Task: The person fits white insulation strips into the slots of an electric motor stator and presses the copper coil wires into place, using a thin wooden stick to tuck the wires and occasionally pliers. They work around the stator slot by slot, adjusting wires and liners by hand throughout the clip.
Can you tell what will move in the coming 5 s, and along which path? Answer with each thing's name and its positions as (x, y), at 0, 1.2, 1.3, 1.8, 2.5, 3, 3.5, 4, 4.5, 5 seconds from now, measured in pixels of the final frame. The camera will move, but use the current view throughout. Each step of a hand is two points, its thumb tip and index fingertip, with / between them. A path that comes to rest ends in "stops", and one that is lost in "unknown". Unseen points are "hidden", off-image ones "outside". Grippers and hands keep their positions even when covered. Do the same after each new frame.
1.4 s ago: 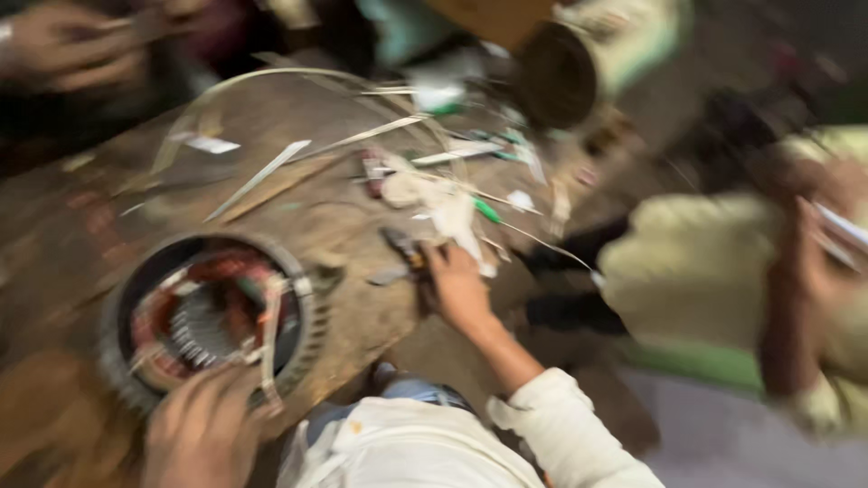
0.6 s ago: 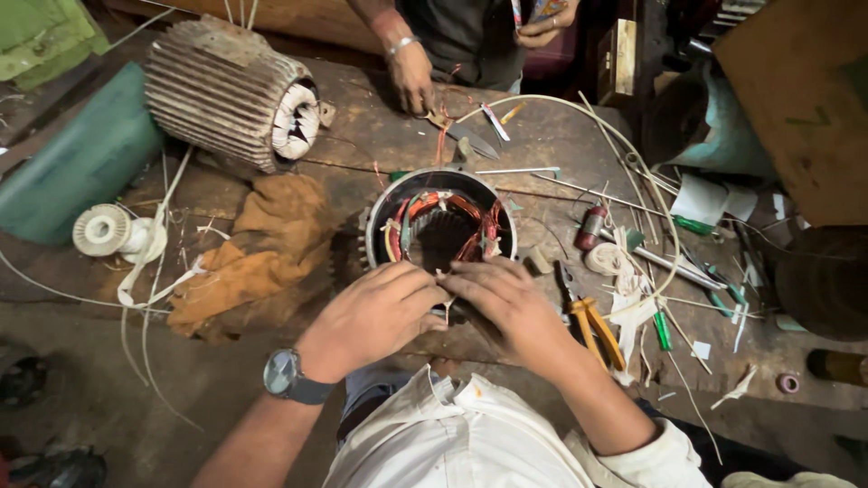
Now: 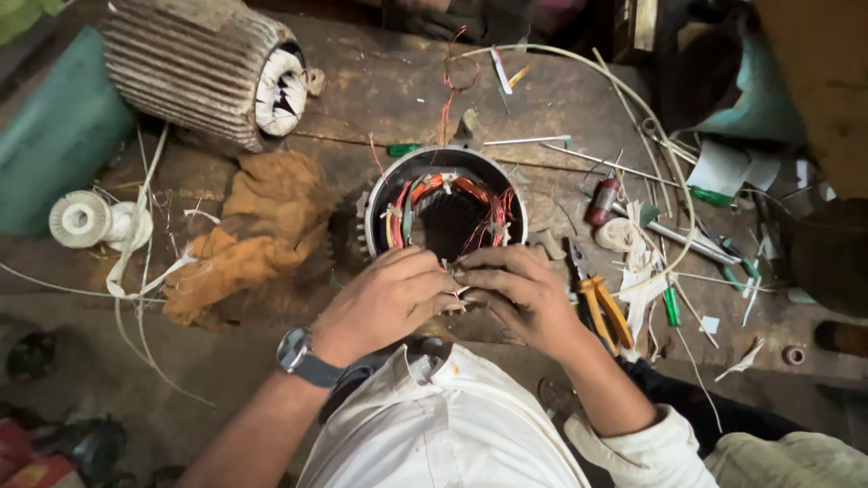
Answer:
cream insulation sleeve: (460, 291) (455, 283) (453, 284) (439, 283) (463, 279) (458, 273) (461, 275) (463, 277) (475, 279) (489, 283)
left hand: (454, 307)/(453, 294) (442, 294)/(440, 281) (439, 296)/(440, 284) (412, 291)/(420, 272) (433, 283)/(445, 269) (431, 276)/(433, 273) (440, 278)/(445, 266) (437, 278)/(441, 268) (465, 289)/(463, 273) (480, 298)/(479, 279)
right hand: (481, 299)/(471, 278) (472, 295)/(475, 279) (470, 294)/(469, 279) (468, 296)/(463, 274) (484, 291)/(482, 274) (473, 284)/(483, 270) (477, 287)/(484, 276) (479, 285)/(485, 271) (489, 290)/(500, 281) (506, 289)/(512, 270)

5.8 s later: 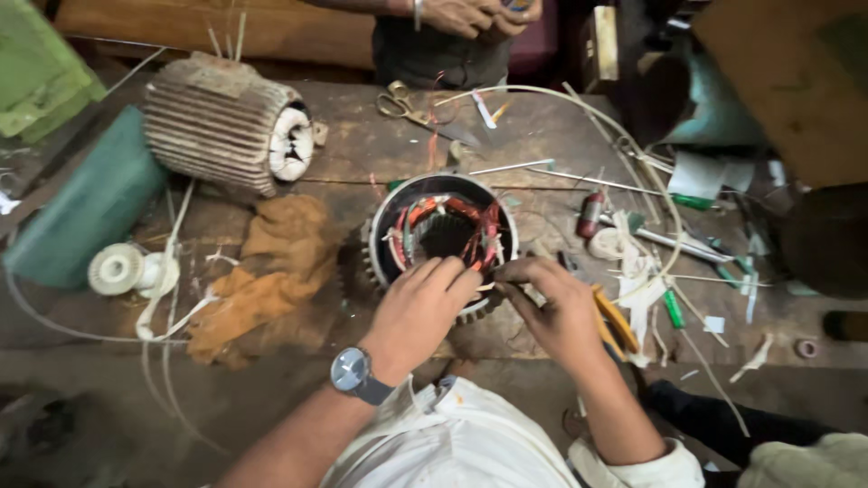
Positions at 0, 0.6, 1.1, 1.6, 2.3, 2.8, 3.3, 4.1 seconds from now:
cream insulation sleeve: (486, 286) (485, 286) (484, 285) (476, 295) (492, 303) (494, 285) (496, 265) (484, 268)
left hand: (467, 295)/(471, 281) (478, 300)/(462, 299) (475, 296)/(461, 299) (427, 314)/(442, 286) (500, 279)/(508, 278) (497, 261)/(515, 270) (472, 245)/(489, 247) (444, 265)/(481, 257)
right hand: (501, 288)/(503, 274) (501, 309)/(492, 283) (504, 288)/(503, 276) (514, 297)/(519, 287) (475, 311)/(509, 286) (475, 303)/(518, 282) (471, 303)/(496, 272) (456, 305)/(482, 278)

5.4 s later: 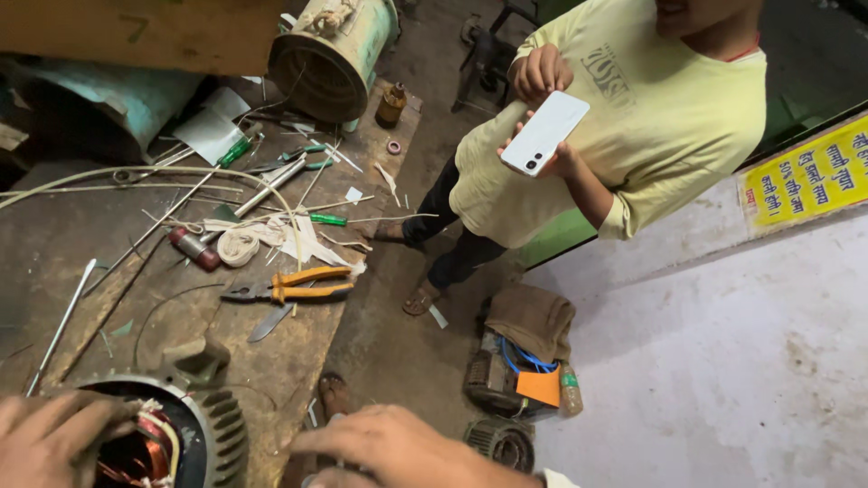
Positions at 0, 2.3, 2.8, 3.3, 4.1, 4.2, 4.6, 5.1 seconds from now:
motor stator with copper coils: (122, 445) hidden outside outside outside outside outside outside
cream insulation sleeve: (165, 431) hidden (10, 480) stops
right hand: (322, 482)/(301, 447) (584, 133)/(522, 122) (175, 406)/(159, 364) (135, 431)/(95, 420) outside outside outside outside

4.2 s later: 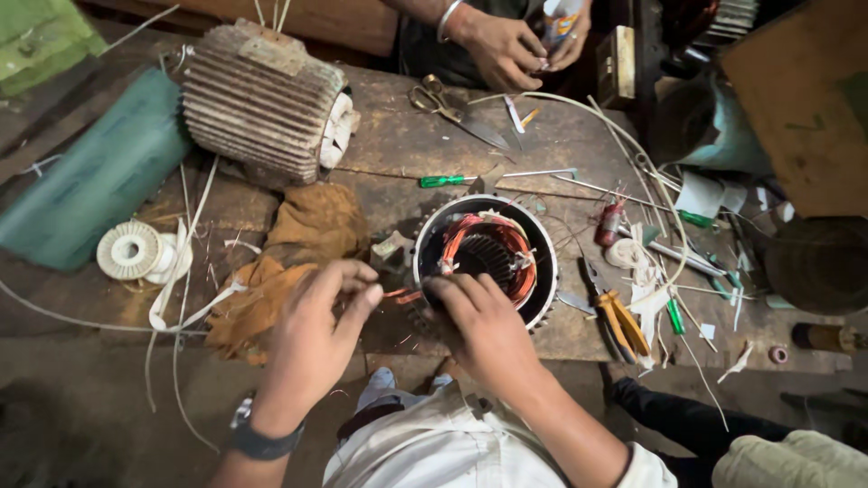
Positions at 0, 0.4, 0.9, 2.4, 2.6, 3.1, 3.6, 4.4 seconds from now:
left hand: (376, 291)/(367, 280) (169, 344)/(194, 325) (441, 331)/(460, 297) (429, 287)/(401, 293) (509, 310)/(498, 289) (562, 246)/(552, 240) (552, 208)/(537, 210) (574, 255)/(566, 244)
right hand: (430, 315)/(433, 289) (425, 329)/(437, 320) (473, 387)/(474, 375) (633, 365)/(619, 358) (561, 293)/(566, 279) (583, 256)/(566, 266) (570, 221)/(555, 228) (611, 267)/(610, 257)

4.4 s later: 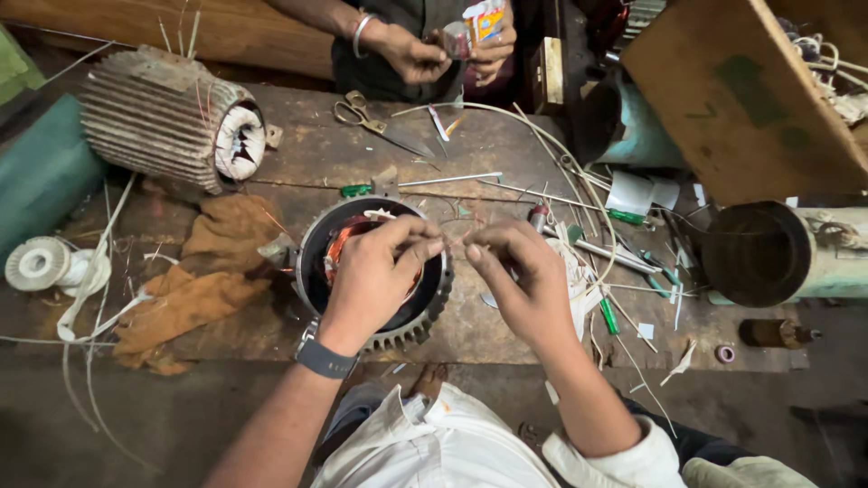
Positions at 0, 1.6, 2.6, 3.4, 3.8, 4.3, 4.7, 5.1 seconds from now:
yellow-handled pliers: (536, 311) (536, 311) (534, 308) (509, 287) (510, 297) stops
brass-handled scissors: (377, 127) (377, 127) (377, 127) (377, 127) (377, 127) (310, 161) (242, 270) (206, 381)
left hand: (433, 246)/(432, 236) (289, 285)/(280, 262) (302, 336)/(297, 325) (249, 263)/(256, 239) (338, 164)/(357, 143) (360, 154)/(363, 143) (235, 246)/(248, 243) (148, 347)/(180, 349)
right hand: (472, 257)/(474, 247) (738, 321)/(725, 294) (544, 358)/(566, 328) (524, 336)/(534, 319) (511, 406)/(521, 387) (467, 458)/(485, 443) (450, 454)/(463, 427) (307, 449)/(302, 408)

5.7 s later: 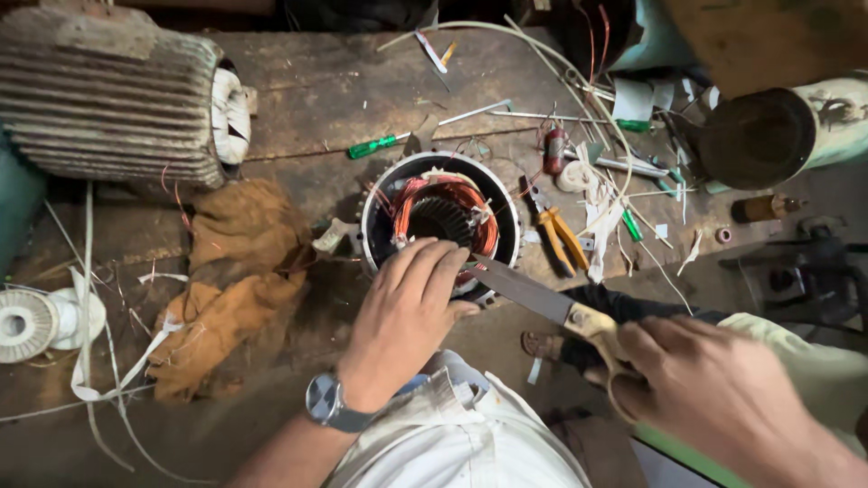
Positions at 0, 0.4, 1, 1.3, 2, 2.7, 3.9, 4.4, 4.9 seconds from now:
brass-handled scissors: (583, 320) (563, 278) (547, 274) (549, 280) (513, 186) (506, 180) (536, 254) (534, 242) (534, 242)
left hand: (467, 305)/(461, 250) (471, 285)/(476, 249) (469, 287)/(470, 260) (468, 286)/(472, 263) (440, 205)/(442, 176) (438, 204)/(438, 176) (443, 263)/(440, 234) (447, 328)/(440, 269) (449, 326)/(451, 279)
right hand: (611, 379)/(620, 337) (662, 332)/(638, 283) (646, 314)/(645, 303) (642, 322)/(647, 309) (605, 206)/(603, 200) (600, 200)/(590, 185) (547, 280)/(555, 255) (469, 321)/(472, 251) (464, 325)/(468, 267)

